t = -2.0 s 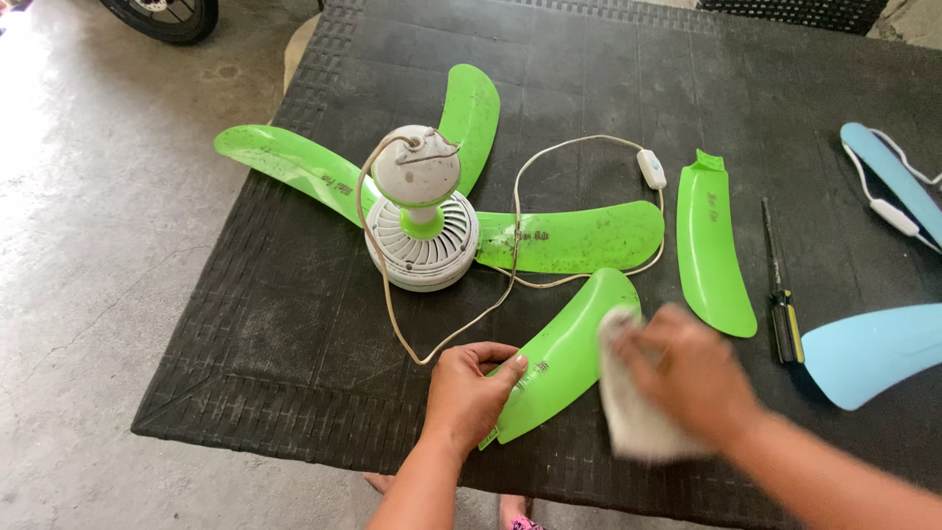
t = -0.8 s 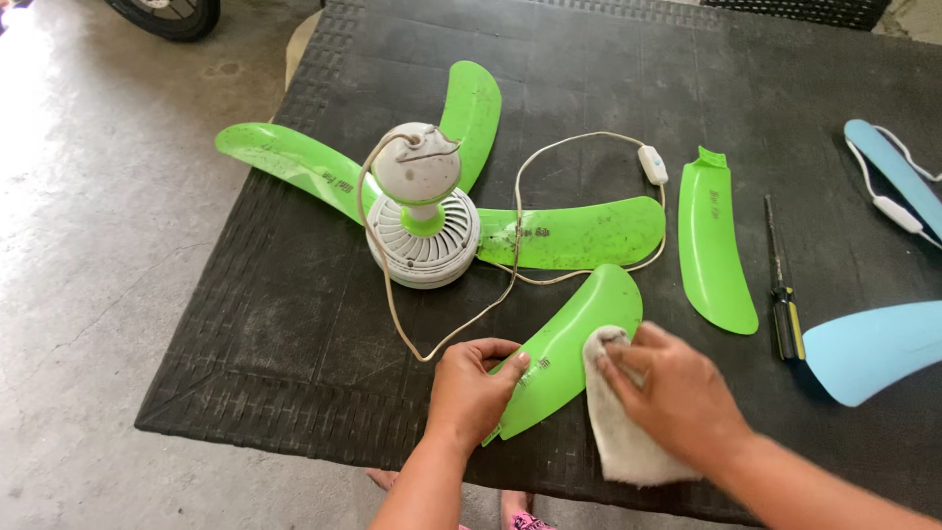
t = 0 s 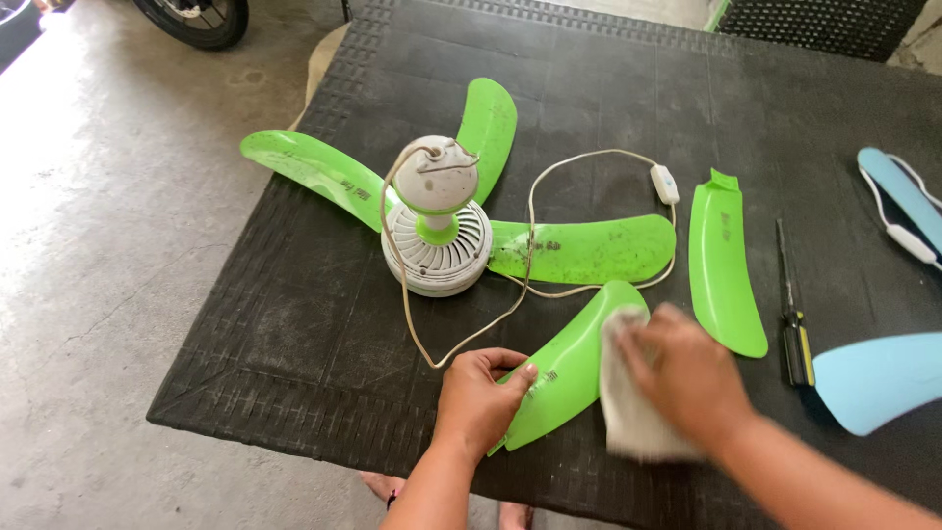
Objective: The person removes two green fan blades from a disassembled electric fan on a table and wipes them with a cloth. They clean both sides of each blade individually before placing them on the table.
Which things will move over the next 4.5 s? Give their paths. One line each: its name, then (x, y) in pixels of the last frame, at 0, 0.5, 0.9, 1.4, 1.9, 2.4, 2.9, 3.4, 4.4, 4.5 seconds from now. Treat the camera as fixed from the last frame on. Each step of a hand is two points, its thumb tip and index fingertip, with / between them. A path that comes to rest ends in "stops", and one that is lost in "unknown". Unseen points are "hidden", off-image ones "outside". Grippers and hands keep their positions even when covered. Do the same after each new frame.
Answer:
white cleaning cloth: (637, 395) (642, 411) (645, 411) (651, 400) (665, 378) (662, 397) (653, 409) (661, 359) (583, 421) (587, 415)
right hand: (621, 343)/(624, 344) (619, 351)/(626, 344) (627, 339)/(635, 341) (637, 339)/(647, 341) (642, 332)/(650, 330) (642, 334)/(653, 334) (643, 341)/(653, 339) (639, 310)/(645, 311) (565, 359)/(569, 359) (567, 357)/(565, 346)

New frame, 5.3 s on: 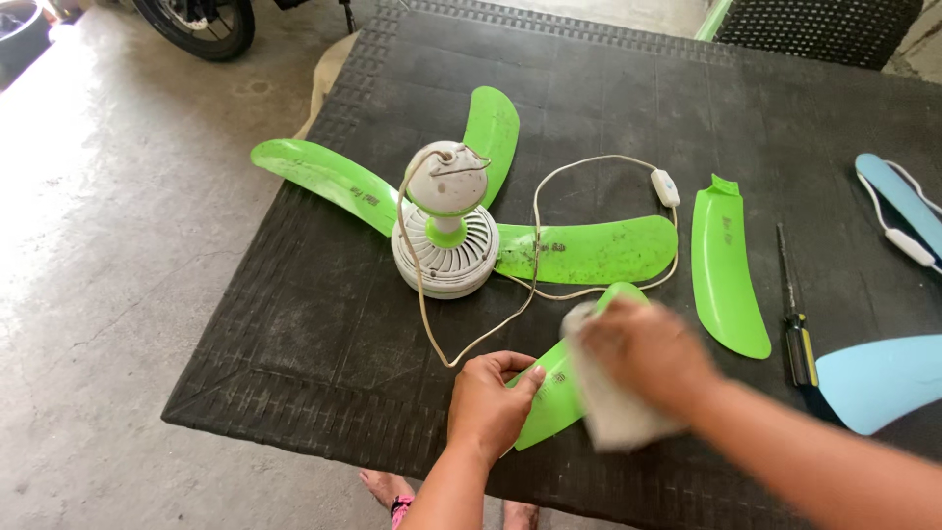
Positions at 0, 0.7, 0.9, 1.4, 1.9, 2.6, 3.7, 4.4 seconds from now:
white cleaning cloth: (617, 386) (645, 419) (666, 393) (654, 411) (663, 414) (656, 384) (651, 397) (608, 420)
right hand: (589, 342)/(580, 334) (630, 351)/(636, 350) (646, 351)/(650, 349) (650, 345)/(656, 350) (649, 347)/(652, 348) (640, 324)/(645, 325) (636, 345)/(641, 346) (592, 360)/(590, 352)

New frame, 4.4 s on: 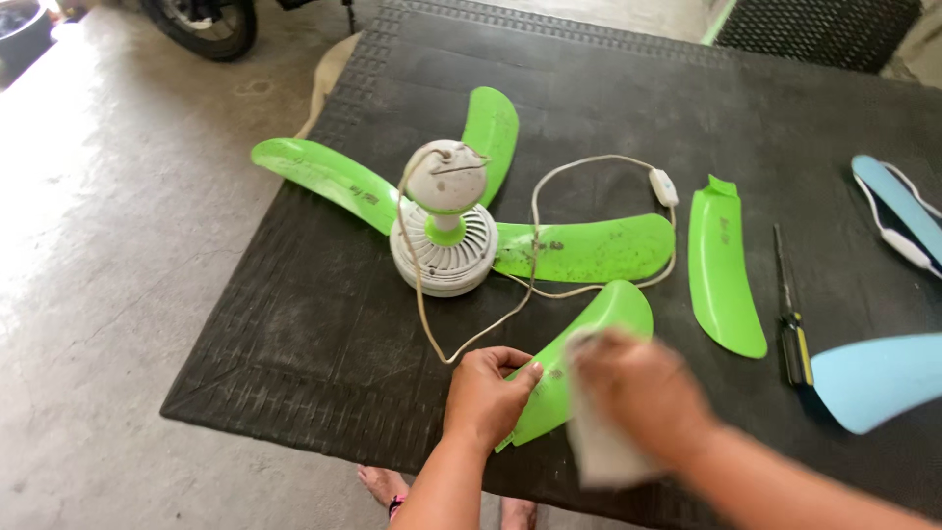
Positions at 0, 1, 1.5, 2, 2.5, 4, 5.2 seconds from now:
green fan blade: (568, 365) (602, 352) (599, 362) (598, 357) (587, 359) (578, 357) (513, 393)
white cleaning cloth: (603, 420) (754, 358) (750, 362) (553, 445) (629, 411) (618, 382) (593, 426)
left hand: (539, 366)/(533, 367) (555, 402)/(525, 337) (512, 384)/(505, 378) (509, 385)/(505, 383) (508, 386)/(504, 374) (512, 384)/(505, 382) (487, 409)/(463, 400)
right hand: (589, 360)/(587, 352) (759, 285)/(761, 287) (752, 284)/(731, 294) (548, 448)/(527, 417) (621, 368)/(617, 351) (628, 352)/(608, 333) (581, 390)/(567, 356)

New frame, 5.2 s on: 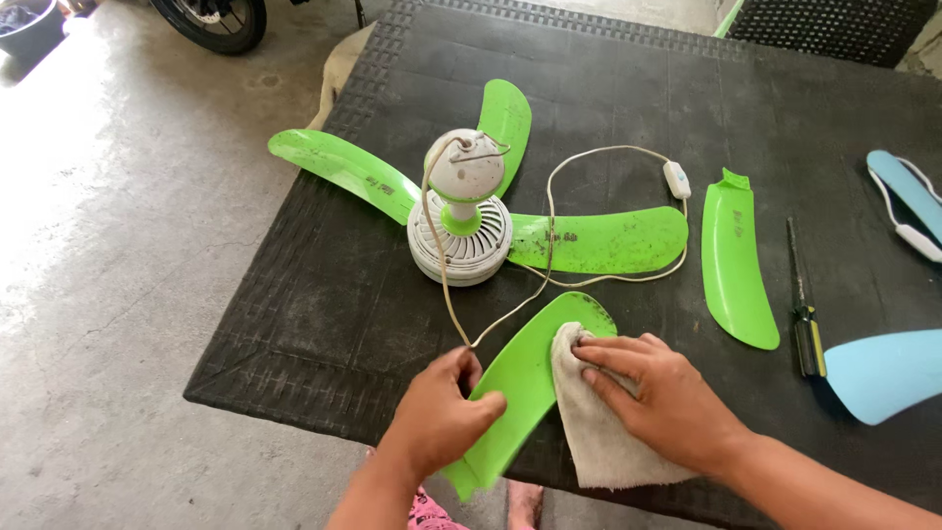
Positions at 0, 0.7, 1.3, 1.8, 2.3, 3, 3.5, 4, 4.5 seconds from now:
green fan blade: (524, 386) (521, 400) (559, 399) (557, 404) (574, 385) (572, 347) (554, 343) (562, 350) (564, 385)
white cleaning cloth: (605, 417) (645, 366) (659, 363) (633, 335) (659, 306) (662, 292) (639, 290) (647, 282) (657, 300)
left hand: (499, 402)/(475, 394) (526, 404)/(531, 375) (567, 399)/(572, 374) (565, 409)/(570, 387) (579, 390)/(585, 366) (574, 345)/(583, 320) (563, 337)/(574, 313) (577, 344)/(583, 318) (569, 380)/(579, 354)
right hand: (592, 382)/(577, 348) (653, 308)/(634, 298) (654, 288)/(649, 280) (617, 319)/(591, 286) (636, 260)/(624, 255) (622, 264)/(610, 256) (615, 274)/(608, 255) (627, 267)/(610, 243) (621, 292)/(601, 264)

